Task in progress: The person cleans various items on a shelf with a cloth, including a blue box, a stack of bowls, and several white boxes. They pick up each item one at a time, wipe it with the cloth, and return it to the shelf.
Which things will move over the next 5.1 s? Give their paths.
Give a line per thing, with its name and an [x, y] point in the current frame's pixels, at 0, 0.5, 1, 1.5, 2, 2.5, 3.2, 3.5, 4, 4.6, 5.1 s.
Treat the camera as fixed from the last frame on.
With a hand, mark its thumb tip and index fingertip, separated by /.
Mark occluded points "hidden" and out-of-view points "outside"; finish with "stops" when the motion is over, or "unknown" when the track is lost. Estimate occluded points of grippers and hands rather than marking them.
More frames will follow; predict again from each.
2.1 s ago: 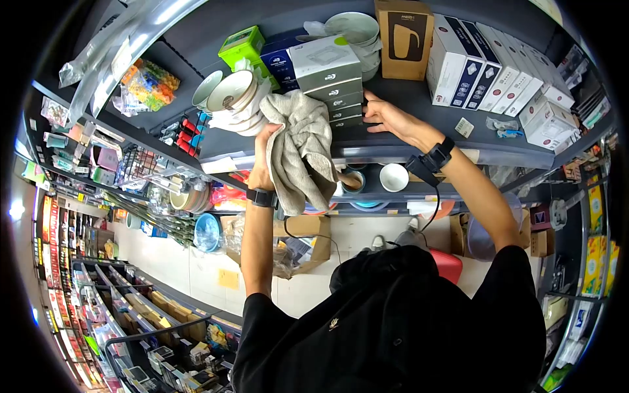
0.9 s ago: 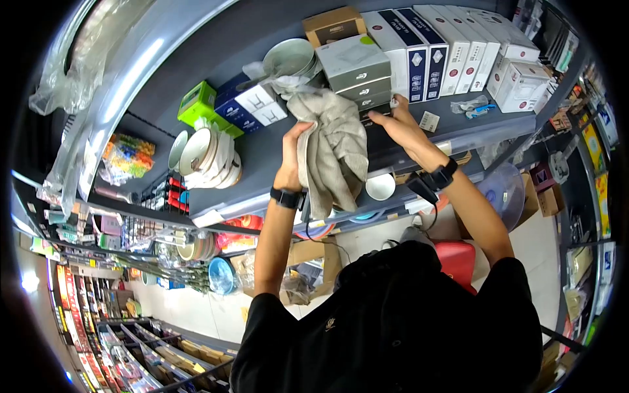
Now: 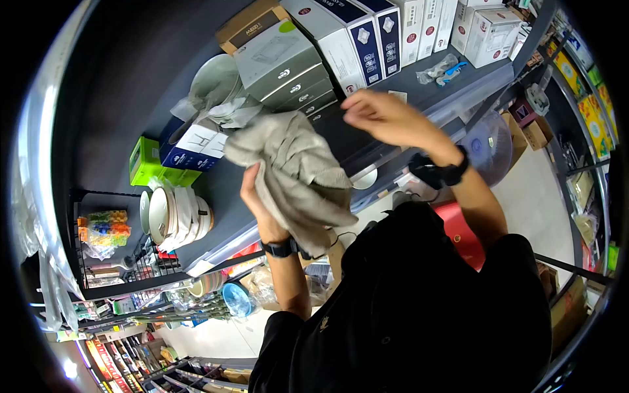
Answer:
beige cleaning cloth: [295, 175] [320, 168] [329, 140] [300, 195] [283, 253] [284, 230] [337, 227] [351, 220] [346, 210] [372, 114] [373, 126]
small white price tag: [398, 96] [394, 105] [382, 103] [350, 119] [251, 145] [256, 145] stops
white Deli Glass box: [329, 44] [329, 44] [329, 44] [329, 44] [329, 44] [329, 44] [333, 36] [323, 31] [372, 60] [426, 128] [410, 148]
left hand: [253, 166]/[267, 146] [270, 155]/[285, 135] [284, 129]/[296, 110] [246, 208]/[258, 183] [245, 268]/[250, 240] [247, 232]/[258, 199] [297, 230]/[307, 196] [308, 217]/[319, 187] [302, 209]/[314, 181] [367, 154]/[354, 102] [379, 147]/[396, 110]
right hand: [351, 111]/[348, 105] [402, 112]/[399, 91] [397, 105]/[394, 101] [362, 117]/[357, 115] [266, 156]/[253, 152] [347, 65]/[319, 24] [371, 103]/[369, 76] [333, 70]/[354, 14] [391, 87]/[408, 48] [478, 144]/[461, 121] [460, 155]/[448, 137]

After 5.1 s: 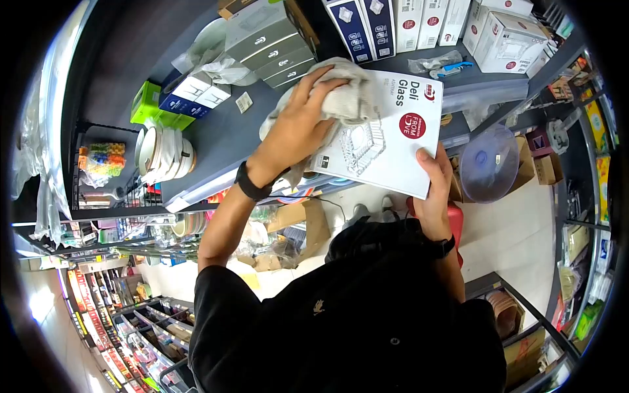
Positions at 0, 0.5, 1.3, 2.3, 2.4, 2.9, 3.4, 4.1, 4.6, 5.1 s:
beige cleaning cloth: [329, 101] [330, 109] [391, 88] [345, 130] [342, 134] [260, 179] [269, 186] [414, 199] [286, 176] [296, 174]
white Deli Glass box: [381, 133] [393, 123] [389, 154] [366, 82] [369, 95] [333, 110] [316, 111] [297, 128] [313, 123] [312, 118]
left hand: [335, 123]/[354, 89] [336, 137]/[372, 104] [405, 110]/[442, 94] [364, 156]/[384, 122] [342, 160]/[338, 113] [221, 173]/[224, 162] [250, 204]/[251, 191] [355, 244]/[334, 169] [284, 156]/[280, 137] [287, 155]/[281, 136]
right hand: [421, 150]/[417, 130] [453, 130]/[417, 118] [436, 129]/[404, 116] [419, 110]/[379, 104] [417, 105]/[383, 120] [388, 93]/[377, 118] [411, 111]/[373, 127] [407, 207]/[421, 180] [285, 191]/[275, 164] [296, 181]/[289, 154]

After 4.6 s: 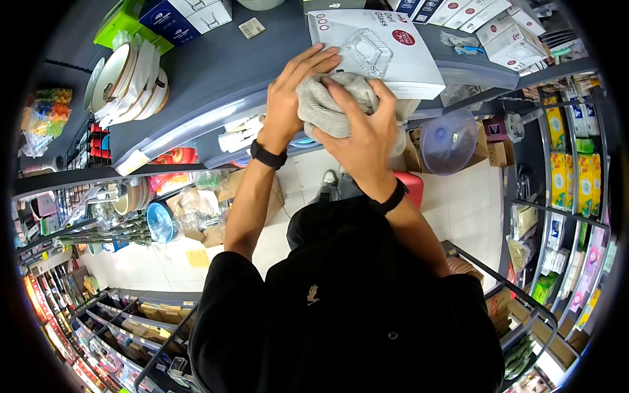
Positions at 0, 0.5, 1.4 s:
beige cleaning cloth: [342, 103] [358, 102] [425, 110]
white Deli Glass box: [375, 54] [376, 49] [361, 64]
left hand: [326, 84]/[339, 57] [330, 83]/[342, 57] [365, 109]/[389, 91]
right hand: [325, 124]/[340, 83] [346, 113]/[364, 75] [427, 116]/[427, 73]

